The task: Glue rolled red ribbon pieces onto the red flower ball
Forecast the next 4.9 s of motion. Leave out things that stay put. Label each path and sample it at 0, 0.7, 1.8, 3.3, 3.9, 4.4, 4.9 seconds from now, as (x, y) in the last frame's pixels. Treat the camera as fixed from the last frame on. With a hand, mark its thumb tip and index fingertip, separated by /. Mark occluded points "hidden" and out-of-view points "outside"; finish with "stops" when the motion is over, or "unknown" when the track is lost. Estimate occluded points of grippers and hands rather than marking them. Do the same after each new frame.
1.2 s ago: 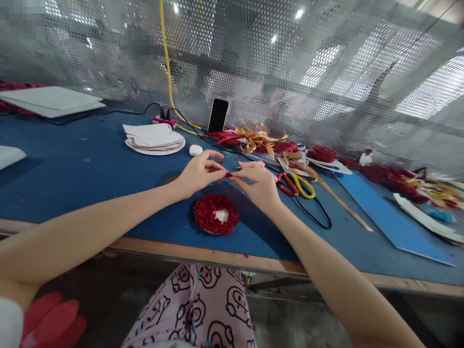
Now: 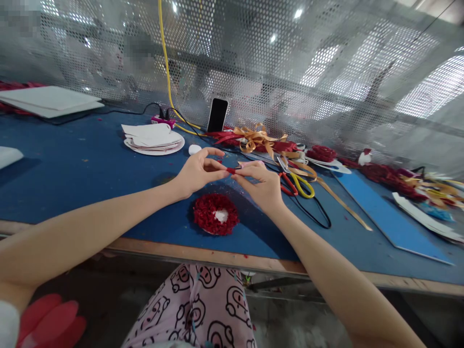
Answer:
left hand: (231, 176)/(224, 157) (227, 180)/(226, 160) (224, 182)/(232, 162) (228, 181)/(226, 183) (231, 179)/(233, 177) (231, 182)/(232, 183) (230, 181)/(228, 181)

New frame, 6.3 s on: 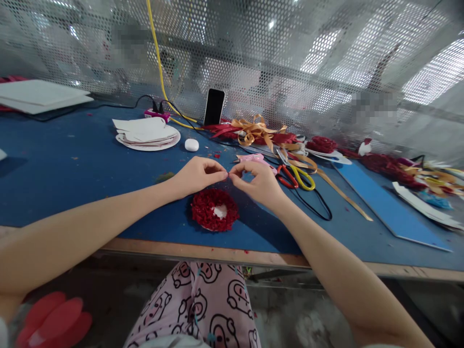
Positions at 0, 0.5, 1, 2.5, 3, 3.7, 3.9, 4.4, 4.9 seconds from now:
pink hot glue gun: (253, 159) (254, 161) (252, 148) (233, 172) (234, 170) (245, 164) (249, 166) (258, 165) (258, 165)
small red ribbon piece: (228, 174) (227, 171) (216, 159) (218, 164) (217, 163) (217, 157) (221, 160) (230, 167) (229, 170)
left hand: (230, 175)/(226, 178) (229, 171)/(227, 176) (216, 161)/(215, 168) (218, 164)/(215, 171) (218, 164)/(215, 170) (217, 161)/(215, 166) (223, 162)/(221, 167) (234, 170)/(228, 175) (231, 168)/(229, 175)
right hand: (232, 176)/(230, 177) (254, 171)/(262, 173) (250, 161)/(258, 143) (241, 171)/(234, 163) (240, 172)/(235, 162) (248, 172)/(246, 163) (251, 163)/(255, 155) (232, 170)/(227, 166) (232, 169)/(230, 172)

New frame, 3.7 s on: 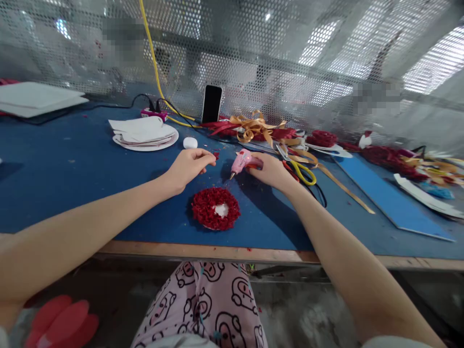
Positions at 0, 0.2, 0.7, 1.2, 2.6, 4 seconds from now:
pink hot glue gun: (244, 161) (249, 163) (257, 162) stops
small red ribbon piece: (216, 156) (220, 159) (229, 166) (228, 169) (218, 191) (216, 192)
left hand: (216, 159)/(215, 164) (223, 161)/(220, 165) (234, 168)/(229, 173) (231, 166)/(229, 173) (212, 190)/(223, 189) (211, 194)/(220, 189)
right hand: (249, 169)/(246, 161) (251, 160)/(255, 152) (232, 168)/(227, 165) (232, 166)/(230, 170) (223, 194)/(219, 198) (227, 192)/(214, 194)

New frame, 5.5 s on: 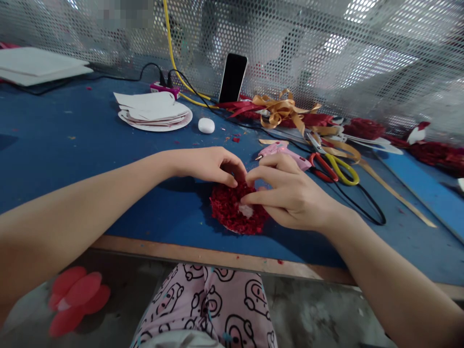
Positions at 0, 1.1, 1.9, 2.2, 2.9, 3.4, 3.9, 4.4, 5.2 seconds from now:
pink hot glue gun: (281, 152) (276, 152) (289, 138) (299, 130) (280, 138) (278, 141) (281, 138) (291, 130) (304, 139)
small red ribbon piece: (236, 139) (236, 139) hidden hidden (253, 165) (252, 165) (252, 166) (250, 165) (252, 161)
left hand: (235, 186)/(243, 186) (211, 147)/(227, 145) (238, 153)/(240, 142) (241, 163)/(259, 161) (235, 161)/(247, 166) (236, 162)/(246, 166) (237, 163)/(246, 167) (241, 159)/(245, 163) (248, 159)/(249, 161)
right hand: (261, 192)/(243, 204) (281, 159)/(285, 158) (290, 149)/(294, 145) (297, 140)/(301, 139) (286, 153)/(285, 136) (284, 154)/(282, 139) (288, 149)/(283, 135) (293, 143)/(296, 124) (257, 166)/(255, 169)

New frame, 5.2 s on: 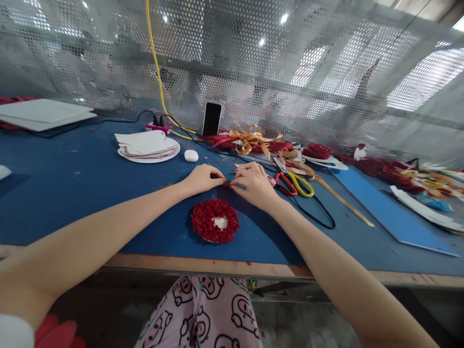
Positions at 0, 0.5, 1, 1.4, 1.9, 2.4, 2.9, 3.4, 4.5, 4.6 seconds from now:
small red ribbon piece: (227, 183) (230, 175) (230, 175) (231, 175) (234, 172) (233, 173) (231, 182) (233, 174) stops
left hand: (224, 181)/(225, 183) (231, 173)/(231, 182) (228, 173)/(227, 181) (228, 174)/(228, 181) (233, 177)/(233, 175) (233, 177)/(232, 175) (226, 183)/(228, 184) (230, 178)/(231, 177) (234, 181)/(233, 179) (234, 182)/(232, 180)
right hand: (231, 186)/(230, 188) (236, 176)/(234, 177) (232, 181)/(232, 172) (234, 178)/(232, 176) (237, 174)/(235, 174) (236, 176)/(234, 177) (231, 184)/(232, 184) (234, 177)/(234, 178) stops

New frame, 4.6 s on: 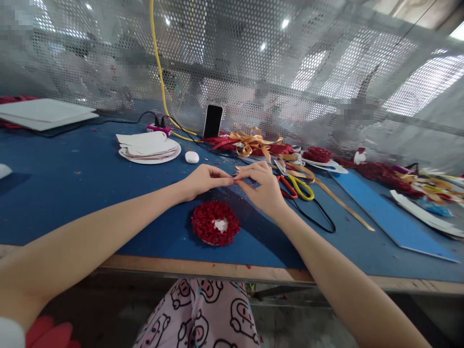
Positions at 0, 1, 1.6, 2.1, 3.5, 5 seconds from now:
pink hot glue gun: (250, 171) (250, 171) (250, 171) (250, 171) (250, 171) (252, 159)
small red ribbon piece: (234, 179) (233, 178) (232, 175) (224, 176) (234, 177) (219, 167)
left hand: (235, 184)/(233, 182) (234, 182)/(230, 183) (231, 176)/(228, 181) (222, 175)/(224, 177) (234, 176)/(234, 186) (221, 168)/(219, 170)
right hand: (236, 180)/(234, 181) (237, 179)/(236, 181) (238, 177)/(236, 177) (241, 176)/(238, 176) (236, 178)/(234, 181) (255, 171)/(261, 159)

